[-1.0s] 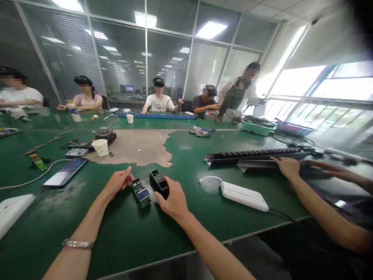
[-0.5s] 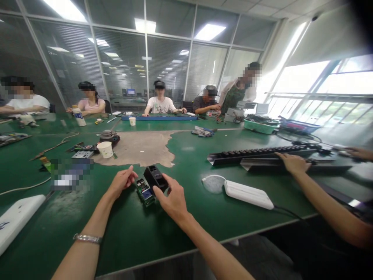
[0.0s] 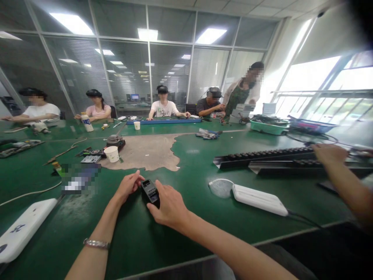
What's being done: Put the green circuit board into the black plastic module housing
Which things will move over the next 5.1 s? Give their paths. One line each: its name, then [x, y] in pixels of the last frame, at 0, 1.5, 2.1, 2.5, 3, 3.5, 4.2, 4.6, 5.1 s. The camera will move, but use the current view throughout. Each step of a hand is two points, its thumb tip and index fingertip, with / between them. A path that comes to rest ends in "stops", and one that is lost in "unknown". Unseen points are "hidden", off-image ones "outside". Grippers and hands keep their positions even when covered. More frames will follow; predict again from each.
black plastic module housing: [150, 193] [168, 185] [153, 191] [152, 196] [154, 194] [160, 180] [165, 182] [156, 183] [153, 187]
left hand: [141, 172]/[144, 180] [143, 179]/[144, 186] [142, 179]/[142, 188] [143, 179]/[143, 187] [146, 183]/[143, 188] [140, 178]/[143, 184] [143, 190]/[146, 186] [143, 191]/[147, 188] [142, 183]/[144, 186]
right hand: [150, 204]/[155, 183] [173, 192]/[176, 185] [156, 197]/[157, 189] [154, 206]/[153, 188] [152, 205]/[158, 197] [163, 187]/[164, 182] [170, 189]/[172, 183] [160, 190]/[160, 181] [158, 197]/[158, 183]

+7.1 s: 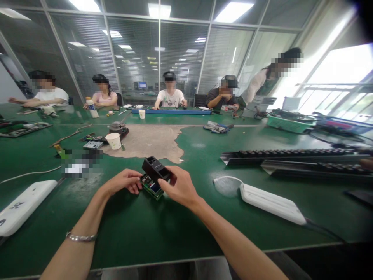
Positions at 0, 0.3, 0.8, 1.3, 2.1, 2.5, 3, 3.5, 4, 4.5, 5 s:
black plastic module housing: [157, 170] [154, 177] [153, 185] [149, 188] [164, 175] [163, 177] [152, 179] [148, 185] [150, 189] [153, 177] [165, 174]
left hand: [143, 180]/[146, 181] [141, 182]/[145, 183] [139, 171]/[143, 175] [142, 175]/[143, 178] [141, 171]/[142, 179] [141, 172]/[142, 180] [138, 166]/[142, 182] [141, 171]/[140, 184] [143, 176]/[143, 181] [136, 165]/[140, 179] [139, 175]/[139, 180]
right hand: [161, 180]/[163, 173] [158, 186]/[160, 177] [155, 194]/[158, 176] [147, 200]/[149, 185] [168, 181]/[172, 177] [167, 187]/[171, 178] [155, 188]/[156, 178] [148, 198]/[153, 182] [152, 200]/[154, 188] [156, 188]/[157, 179] [168, 181]/[172, 176]

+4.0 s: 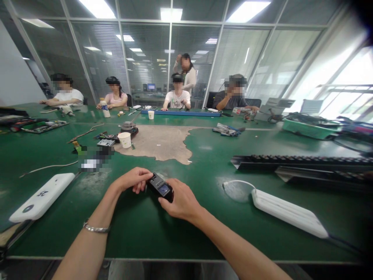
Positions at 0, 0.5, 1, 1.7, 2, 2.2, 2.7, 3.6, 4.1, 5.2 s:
black plastic module housing: [160, 187] [165, 176] [175, 175] [164, 179] [158, 184] [159, 186] [160, 184] [176, 172] [176, 171] [165, 177]
green circuit board: [158, 190] [157, 190] [159, 188] [158, 192] hidden hidden hidden [163, 184] [166, 184] hidden
left hand: [154, 174]/[153, 180] [148, 164]/[150, 177] [150, 173]/[149, 178] [145, 172]/[146, 177] [146, 171]/[145, 179] [146, 171]/[148, 176] [148, 172]/[151, 173] [151, 178]/[153, 172] [155, 171]/[158, 167] [157, 169]/[160, 166]
right hand: [162, 198]/[164, 187] [167, 187]/[169, 178] [178, 181]/[181, 176] [166, 186]/[166, 177] [159, 194]/[161, 178] [161, 196]/[163, 178] [163, 193]/[164, 183] [179, 179]/[181, 170] [178, 178]/[181, 168] [163, 189]/[168, 170]

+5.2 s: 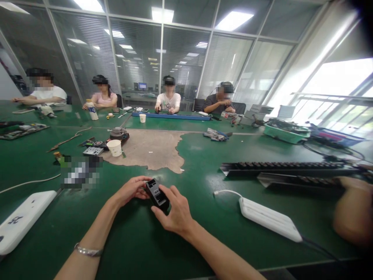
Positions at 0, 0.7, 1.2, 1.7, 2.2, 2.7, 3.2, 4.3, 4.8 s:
black plastic module housing: [157, 195] [155, 199] [165, 185] [171, 187] [163, 187] [152, 195] [152, 199] [172, 193] [159, 193]
left hand: [149, 184]/[152, 179] [149, 181]/[150, 180] [146, 178]/[149, 180] [151, 187]/[151, 191] [150, 185]/[149, 191] [146, 186]/[148, 186] [147, 184]/[146, 189] [147, 185]/[146, 191] [144, 184]/[145, 188]
right hand: [156, 209]/[160, 187] [153, 212]/[156, 188] [166, 194]/[169, 177] [169, 197]/[175, 180] [166, 194]/[165, 180] [153, 205]/[155, 195] [151, 210]/[155, 195] [173, 200]/[178, 184] [161, 202]/[167, 184]

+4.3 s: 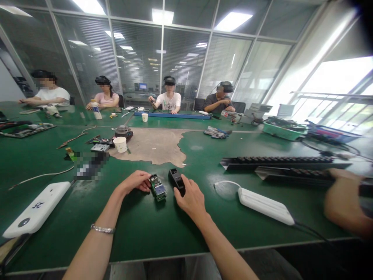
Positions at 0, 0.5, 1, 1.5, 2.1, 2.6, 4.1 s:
black plastic module housing: [177, 182] [166, 180] [156, 182] [155, 188] [160, 188] [171, 174] [154, 191]
left hand: [154, 175]/[153, 182] [151, 174]/[152, 178] [149, 169]/[150, 175] [153, 173]/[149, 181] [150, 168]/[153, 177] [151, 169]/[154, 178] [150, 172]/[149, 181]
right hand: [178, 188]/[182, 175] [168, 187]/[173, 173] [156, 190]/[161, 175] [157, 196]/[162, 181] [161, 194]/[166, 179] [173, 185]/[180, 171] [155, 198]/[159, 184]

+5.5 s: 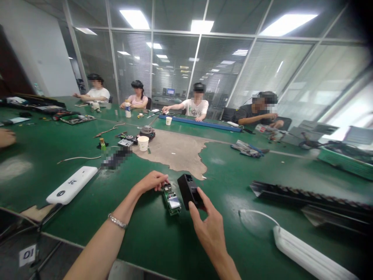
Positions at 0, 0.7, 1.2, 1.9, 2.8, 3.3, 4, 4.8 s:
black plastic module housing: [190, 191] [169, 200] [170, 195] [192, 198] [174, 194] [170, 200] [170, 195] [194, 203]
right hand: [193, 204]/[198, 189] [171, 209]/[174, 193] [173, 208]/[178, 191] [192, 205]/[199, 192] [176, 205]/[180, 189] [173, 212]/[176, 195] [169, 206]/[177, 192] [193, 211]/[201, 199]

